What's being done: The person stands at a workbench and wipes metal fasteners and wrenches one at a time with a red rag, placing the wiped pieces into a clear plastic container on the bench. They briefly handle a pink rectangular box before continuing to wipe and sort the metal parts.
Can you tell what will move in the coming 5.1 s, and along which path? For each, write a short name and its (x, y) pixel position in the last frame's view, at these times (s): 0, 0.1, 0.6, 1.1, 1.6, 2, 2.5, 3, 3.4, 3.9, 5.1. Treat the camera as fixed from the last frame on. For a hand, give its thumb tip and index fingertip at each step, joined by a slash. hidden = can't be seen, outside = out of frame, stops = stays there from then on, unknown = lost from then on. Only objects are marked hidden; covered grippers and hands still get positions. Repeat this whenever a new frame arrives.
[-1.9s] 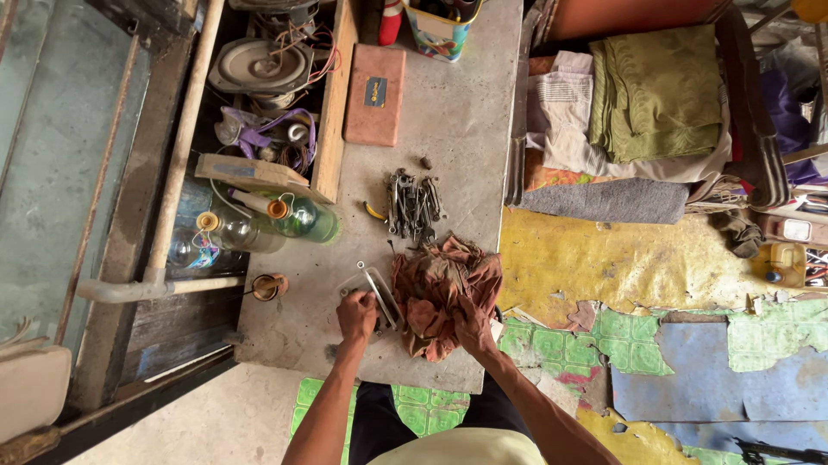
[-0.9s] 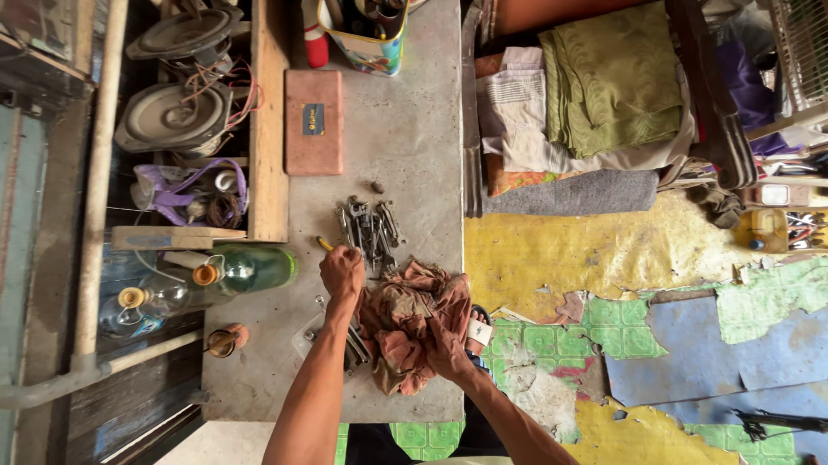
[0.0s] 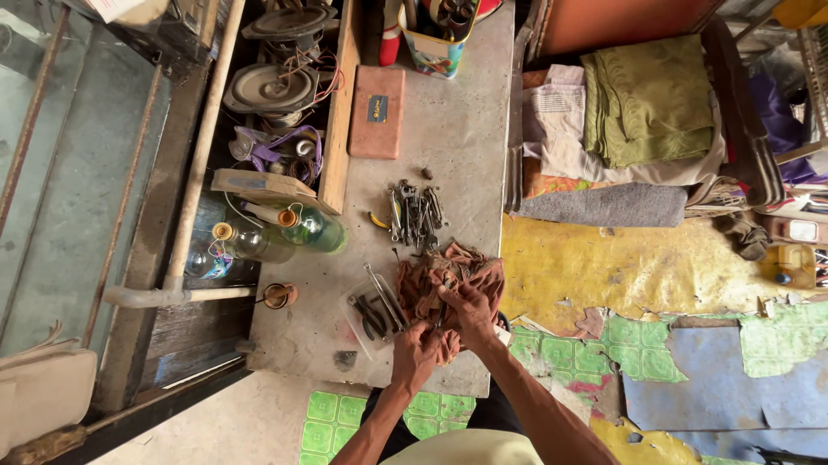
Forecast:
small metal wrench: (431, 320) (432, 322) (427, 320) (430, 324) (430, 293) (410, 300) (391, 308) (364, 310) (359, 304) (359, 293) hidden
left hand: (439, 331)/(436, 338) (436, 330)/(439, 338) (419, 321)/(425, 332) (433, 329)/(440, 348) (433, 327)/(434, 332) (410, 296)/(407, 301) (388, 300)/(390, 308) (370, 306)/(373, 309) (360, 292)/(358, 297) (363, 286)/(357, 284) (423, 294)/(414, 302)
right hand: (443, 290)/(439, 287) (441, 296)/(436, 291) (451, 289)/(440, 280) (449, 279)/(444, 291) (434, 288)/(433, 304) (420, 305)/(424, 311) (413, 326)/(412, 314) (428, 315)/(426, 320) (451, 295)/(454, 293) (449, 297)/(454, 283) (450, 286)/(446, 280)

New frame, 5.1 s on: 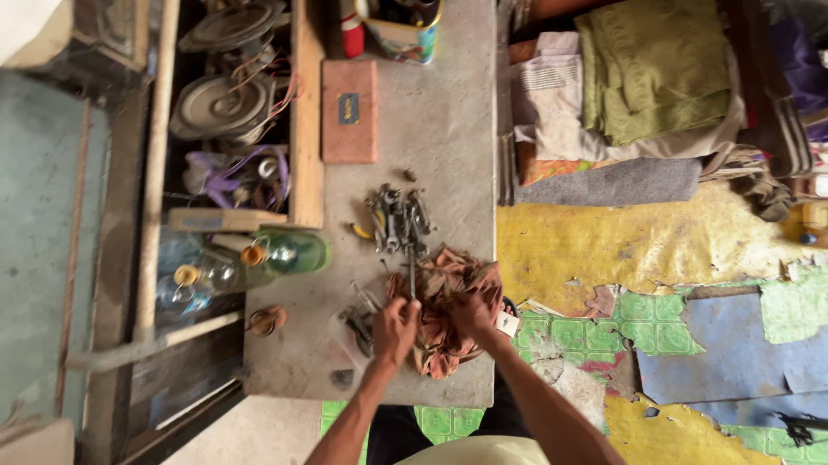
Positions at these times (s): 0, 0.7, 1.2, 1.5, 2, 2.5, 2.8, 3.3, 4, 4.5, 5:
slim steel wrench: (413, 278) (421, 330) (424, 336) (413, 327) (410, 319) (400, 322) (400, 322) (405, 322) (403, 321) (401, 323) (409, 355)
left hand: (418, 302)/(410, 310) (424, 336)/(432, 339) (425, 340)/(430, 350) (409, 325)/(423, 337) (406, 321)/(405, 338) (392, 319)/(395, 327) (388, 319)/(395, 318) (400, 319)/(404, 320) (397, 320)/(406, 312) (397, 324)/(406, 323) (415, 355)/(417, 356)
right hand: (446, 290)/(442, 284) (426, 304)/(417, 312) (419, 292)/(411, 295) (414, 316)/(409, 320) (416, 327)/(419, 327) (414, 340)/(415, 336) (415, 334)/(415, 349) (411, 334)/(412, 339) (418, 327)/(420, 337) (420, 325)/(420, 337) (430, 303)/(434, 317)

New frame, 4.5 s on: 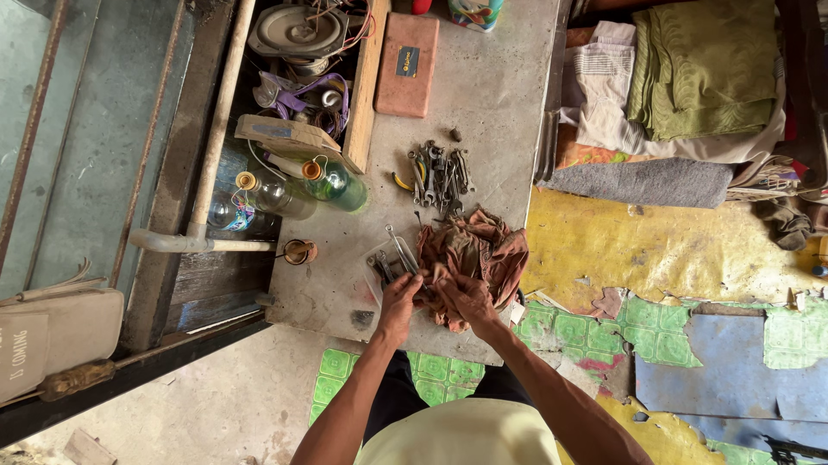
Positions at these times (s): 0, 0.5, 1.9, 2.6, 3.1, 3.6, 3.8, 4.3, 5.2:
slim steel wrench: (424, 276) (426, 310) hidden hidden hidden hidden hidden hidden hidden
open-ended steel wrench: hidden hidden hidden (445, 202) (443, 216) (454, 245) (458, 248) (444, 254) (438, 272)
left hand: (421, 277)/(429, 278) (433, 310)/(434, 312) (443, 224)/(431, 224) (451, 208)/(441, 218) (438, 233)/(437, 240) (443, 270)/(444, 266) (449, 286)/(447, 284) (433, 287)/(434, 283) (441, 283)/(436, 289)
right hand: (443, 280)/(441, 292) (454, 263)/(456, 277) (466, 258)/(470, 260) (463, 259)/(466, 263) (466, 255)/(470, 256) (476, 244)/(467, 242) (460, 248)/(459, 256) (440, 274)/(440, 275) (444, 264)/(446, 279)

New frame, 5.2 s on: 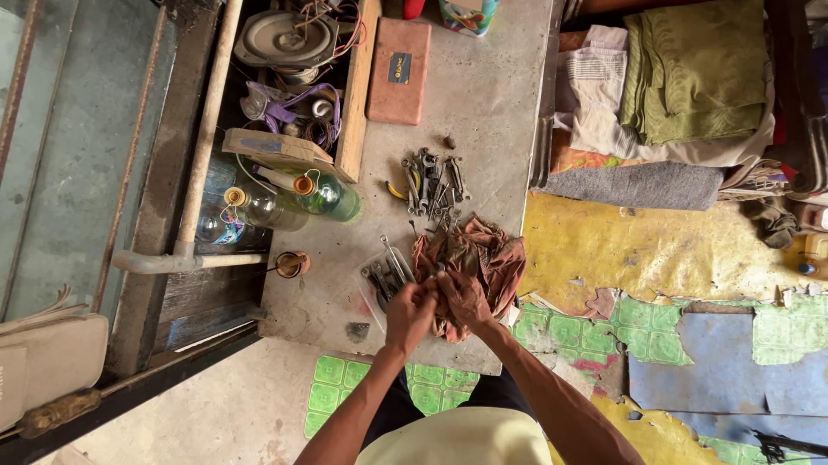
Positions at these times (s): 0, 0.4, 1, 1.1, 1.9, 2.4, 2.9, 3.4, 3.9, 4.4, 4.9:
open-ended steel wrench: (433, 282) (427, 279) (405, 278) (407, 279) (419, 280) (422, 306) (379, 284) hidden hidden hidden hidden
left hand: (437, 293)/(432, 298) (422, 282)/(427, 282) (391, 265)/(393, 264) (399, 270)/(401, 268) (418, 284)/(422, 284) (415, 309)/(421, 315) (384, 286)/(381, 287) (427, 255)/(426, 245) (448, 254)/(449, 248) (440, 255)/(435, 250) (443, 271)/(442, 264)
right hand: (440, 273)/(442, 288) (433, 288)/(437, 305) (420, 303)/(423, 304) (421, 301)/(422, 305) (456, 268)/(446, 274) (449, 270)/(439, 270) (484, 266)/(497, 262) (505, 275)/(506, 272) (510, 291)/(505, 296) (525, 285)/(517, 285) (490, 273)/(485, 258)

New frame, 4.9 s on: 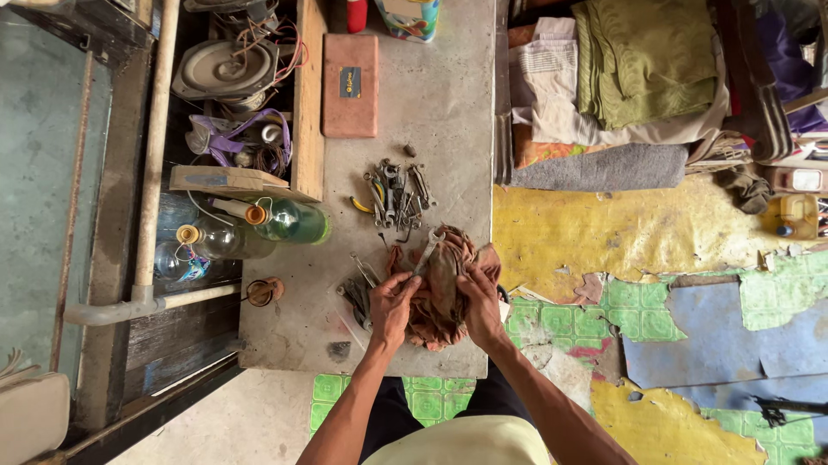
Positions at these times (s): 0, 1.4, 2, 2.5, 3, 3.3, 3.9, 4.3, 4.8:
flat silver combination wrench: (426, 254) (434, 271) (428, 275) (413, 273) (414, 266) (417, 271) (367, 306) (353, 289) hidden
left hand: (418, 280)/(417, 273) (423, 283)/(418, 284) (430, 275)/(424, 281) (398, 259)/(407, 258) (412, 265)/(416, 264) (414, 270)/(416, 269) (379, 295)/(382, 306) (353, 282)/(352, 289) (389, 261)/(379, 259)
right hand: (465, 276)/(460, 261) (434, 285)/(430, 282) (435, 291)/(440, 272) (442, 292)/(441, 289) (434, 287)/(429, 273) (428, 294)/(434, 275) (446, 297)/(448, 275) (443, 294)/(444, 272) (444, 286)/(445, 265)

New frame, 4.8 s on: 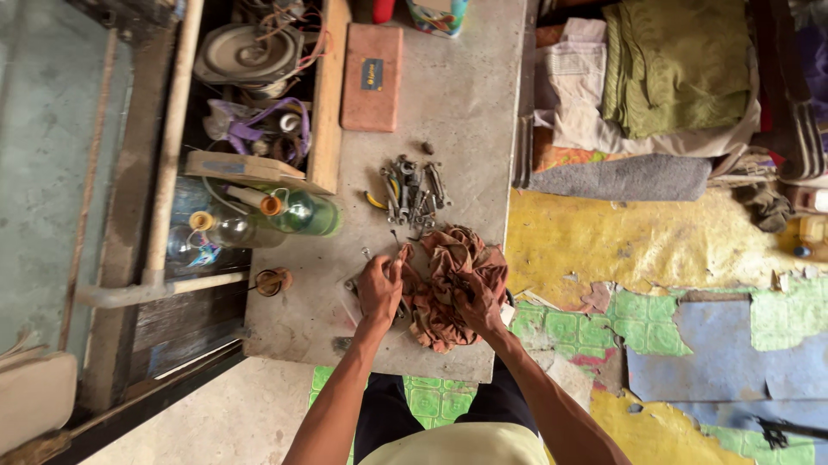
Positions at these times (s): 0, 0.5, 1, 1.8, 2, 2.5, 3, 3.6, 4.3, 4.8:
thin dark steel wrench: hidden (402, 219) (426, 243) (439, 318) (430, 303) (430, 277) (421, 273) (431, 283) (380, 290) (373, 293)
left hand: (399, 258)/(389, 256) (415, 225)/(405, 227) (429, 261)/(429, 265) (436, 328)/(439, 324) (436, 321)/(435, 317) (429, 314)/(432, 315) (430, 279)/(425, 286) (437, 292)/(431, 283) (386, 293)/(383, 296) (383, 289)/(377, 290)
right hand: (454, 287)/(456, 266) (455, 289)/(454, 268) (473, 272)/(466, 261) (442, 281)/(443, 273) (434, 288)/(434, 290) (438, 302)/(442, 287) (435, 302)/(438, 287) (436, 273)/(434, 262) (462, 261)/(472, 249) (462, 278)/(470, 263)

